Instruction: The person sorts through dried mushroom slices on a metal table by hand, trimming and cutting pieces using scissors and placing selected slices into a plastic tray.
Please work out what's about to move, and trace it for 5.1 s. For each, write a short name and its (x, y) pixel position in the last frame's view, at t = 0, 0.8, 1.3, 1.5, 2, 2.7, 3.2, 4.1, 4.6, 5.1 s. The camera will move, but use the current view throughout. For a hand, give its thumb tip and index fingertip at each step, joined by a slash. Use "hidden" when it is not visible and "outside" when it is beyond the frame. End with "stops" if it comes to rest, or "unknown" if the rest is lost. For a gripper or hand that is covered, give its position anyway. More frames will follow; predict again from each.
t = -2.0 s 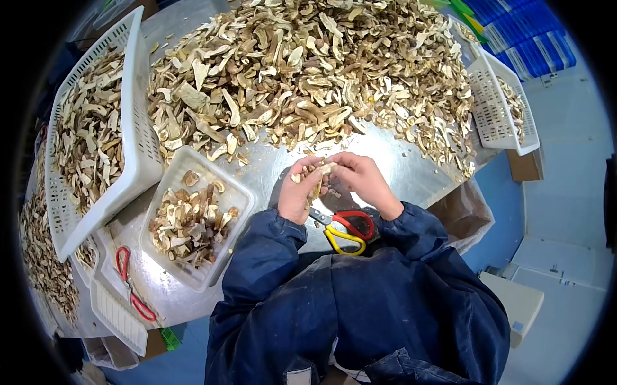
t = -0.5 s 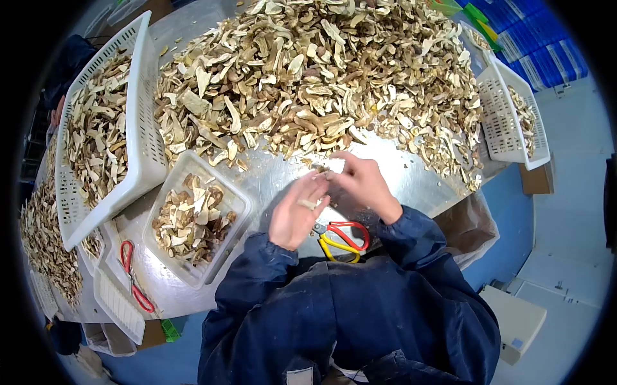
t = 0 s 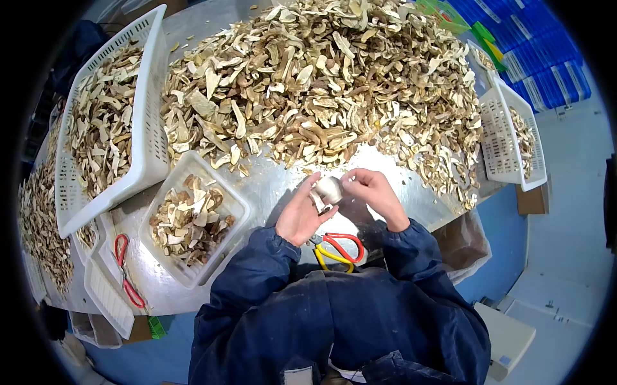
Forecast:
handful of dried mushroom slices: (317, 199) (313, 198) (317, 204) (319, 208) (306, 219) (316, 215) (299, 221) (300, 215) (304, 214) (307, 214)
left hand: (309, 182)/(323, 177) (326, 199)/(325, 195) (329, 206)/(329, 205) (332, 211)/(331, 209) (314, 206)/(317, 206) (319, 197)/(327, 195) (304, 202)/(307, 197) (297, 193)/(309, 189) (300, 193)/(311, 188) (306, 196)/(315, 183)
right hand: (349, 180)/(347, 175) (335, 200)/(335, 200) (340, 209)/(339, 210) (339, 208)/(342, 212) (349, 190)/(347, 188) (338, 208)/(340, 220) (347, 169)/(350, 165) (333, 184)/(335, 175) (333, 185)/(335, 181) (335, 168)/(341, 166)

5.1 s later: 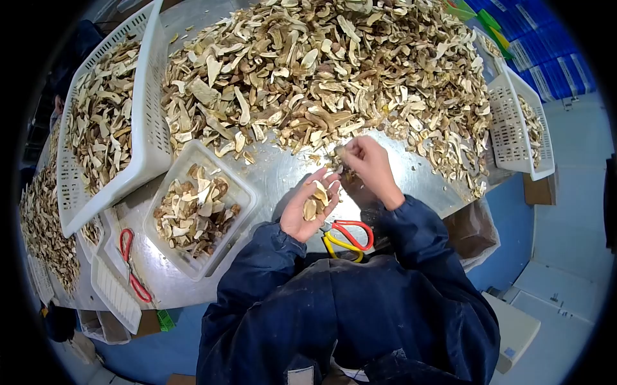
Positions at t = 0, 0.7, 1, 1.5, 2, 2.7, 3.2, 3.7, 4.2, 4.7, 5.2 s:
scissors with red and yellow handles: (334, 231) (334, 231) (334, 231) (334, 231) (334, 231) (333, 234) (364, 235) (367, 238) (377, 237) (386, 222) (406, 198)
handful of dried mushroom slices: (315, 201) (318, 198) (319, 208) (164, 237) hidden hidden hidden hidden hidden hidden hidden
small dried mushroom slice: hidden hidden hidden hidden hidden (305, 201) (334, 205) (361, 201) (365, 204) hidden hidden
left hand: (314, 182)/(323, 169) (312, 181)/(322, 166) (313, 186)/(324, 172) (143, 238)/(143, 211) (156, 236)/(152, 210) (306, 209)/(317, 196) (335, 214)/(341, 223) (359, 212)/(359, 225) (365, 211)/(367, 223) (356, 215)/(354, 201) (351, 148)/(359, 127)
right hand: (343, 153)/(350, 151) (343, 165)/(341, 164) (355, 136)/(359, 133) (363, 161)/(367, 159) (343, 180)/(347, 175) (350, 246)/(341, 221) (361, 264)/(372, 226) (373, 257)/(382, 235) (384, 256)/(392, 228) (390, 234)/(388, 223) (415, 201)/(399, 187)

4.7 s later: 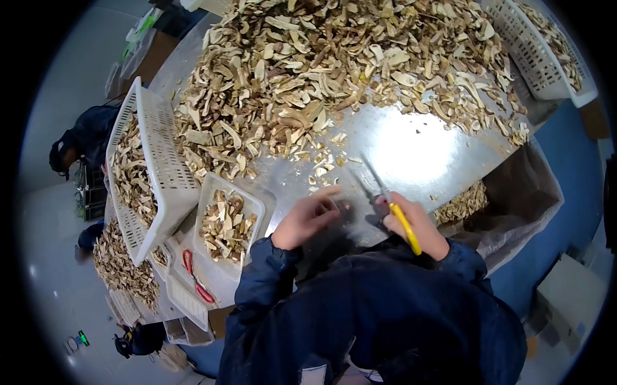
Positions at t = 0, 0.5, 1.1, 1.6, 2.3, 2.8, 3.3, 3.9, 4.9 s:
scissors with red and yellow handles: (390, 203) (406, 171) (413, 174) (372, 193) (366, 201) (357, 209) (361, 210) (349, 218) (360, 212)
handful of dried mushroom slices: hidden hidden (287, 155) (299, 170) (292, 171) (313, 179) (292, 177) (289, 177) (306, 183)
left hand: (334, 206)/(337, 191) (317, 139)/(314, 116) (286, 157)/(290, 138) (291, 165)/(298, 157) (284, 166)/(284, 160) (315, 180)/(313, 178) (279, 171)/(283, 156) (278, 176)/(280, 163) (311, 182)/(307, 182)
right hand: (382, 219)/(383, 206) (401, 175)/(387, 162) (414, 167)/(398, 185) (362, 213)/(368, 200) (354, 225)/(363, 205) (344, 230)/(353, 215) (349, 232)/(360, 217) (341, 238)/(345, 226) (347, 231)/(358, 216)

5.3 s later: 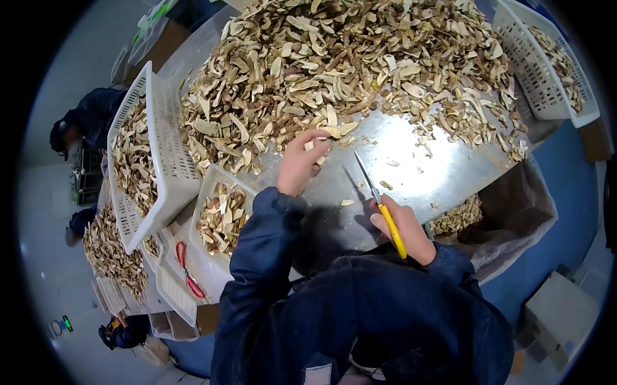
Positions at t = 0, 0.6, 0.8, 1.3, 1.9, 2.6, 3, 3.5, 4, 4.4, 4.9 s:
scissors with red and yellow handles: (380, 203) (380, 206) (374, 220) (375, 209) (388, 205) (398, 204) (397, 205) (387, 201) (426, 194) (373, 203) (354, 202)
handful of dried mushroom slices: (313, 150) (328, 172) (331, 194) (299, 187) (310, 169) (301, 139) (312, 147) (326, 157) (323, 165) (321, 171) (313, 187)
left hand: (324, 144)/(322, 144) (335, 168)/(335, 172) (337, 198)/(333, 202) (302, 168)/(307, 168) (318, 151)/(330, 144) (308, 120)/(314, 113) (335, 124)/(326, 115) (332, 139)/(330, 128) (384, 150)/(384, 136) (317, 146)/(323, 137) (305, 167)/(312, 169)
right hand: (369, 219)/(378, 208) (372, 224)/(382, 202) (368, 236)/(378, 215) (367, 226)/(379, 219) (381, 221)/(391, 211) (390, 219)/(399, 205) (388, 221)/(398, 207) (377, 216)/(384, 202) (417, 198)/(415, 193) (361, 219)/(369, 196) (339, 218)/(346, 195)

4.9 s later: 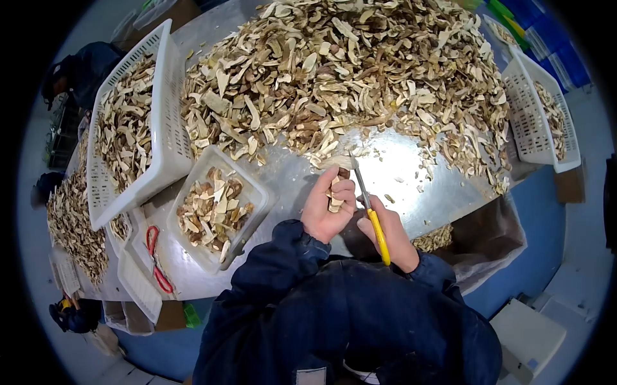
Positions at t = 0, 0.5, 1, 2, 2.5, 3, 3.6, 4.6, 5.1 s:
scissors with red and yellow handles: (369, 209) (367, 208) (360, 209) (377, 203) (345, 235) (330, 239) stops
small translucent plastic tray: (219, 207) (219, 207) (219, 207) (217, 208) (221, 204) (264, 193) (455, 61) (489, 30) (231, 229)
handful of dried mushroom slices: (335, 188) (318, 183) (329, 188) hidden hidden hidden hidden hidden hidden
left hand: (331, 166)/(338, 170) (320, 180)/(324, 178) (336, 185)/(337, 183) (182, 229)/(172, 220) (201, 259)/(199, 260) (214, 254)/(212, 250) (259, 181)/(261, 161) (289, 240)/(292, 217) (312, 317)/(326, 298)
right hand: (357, 223)/(364, 202) (359, 223)/(360, 209) (346, 224)/(355, 200) (370, 212)/(364, 204) (349, 249)/(343, 223) (352, 215)/(344, 202) (519, 115)/(502, 111) (524, 91)/(517, 81) (273, 220)/(264, 207)

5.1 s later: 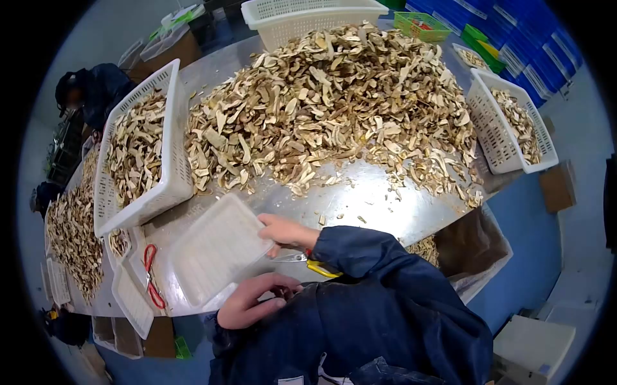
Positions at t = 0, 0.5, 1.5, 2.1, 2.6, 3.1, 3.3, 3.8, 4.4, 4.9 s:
small translucent plastic tray: (222, 248) (207, 232) stops
handful of dried mushroom slices: hidden hidden (277, 189) (290, 193) (289, 206) (285, 204) (270, 204) (278, 204) (278, 203) (285, 208)
left hand: (285, 302)/(296, 285) (270, 196)/(272, 193) (253, 187)/(272, 174) (291, 197)/(294, 183) (285, 191)/(294, 192) (274, 187)/(286, 181) (261, 190)/(270, 187) (266, 190)/(276, 185) (263, 190)/(278, 180) (277, 192)/(282, 186)
right hand: (258, 234)/(251, 225) (315, 167)/(312, 164) (304, 174)/(311, 171) (291, 182)/(292, 183) (306, 181)/(306, 176) (296, 188)/(299, 190) (301, 189)/(307, 186) (304, 182)/(307, 183) (311, 190)/(318, 185) (323, 160)/(324, 158)

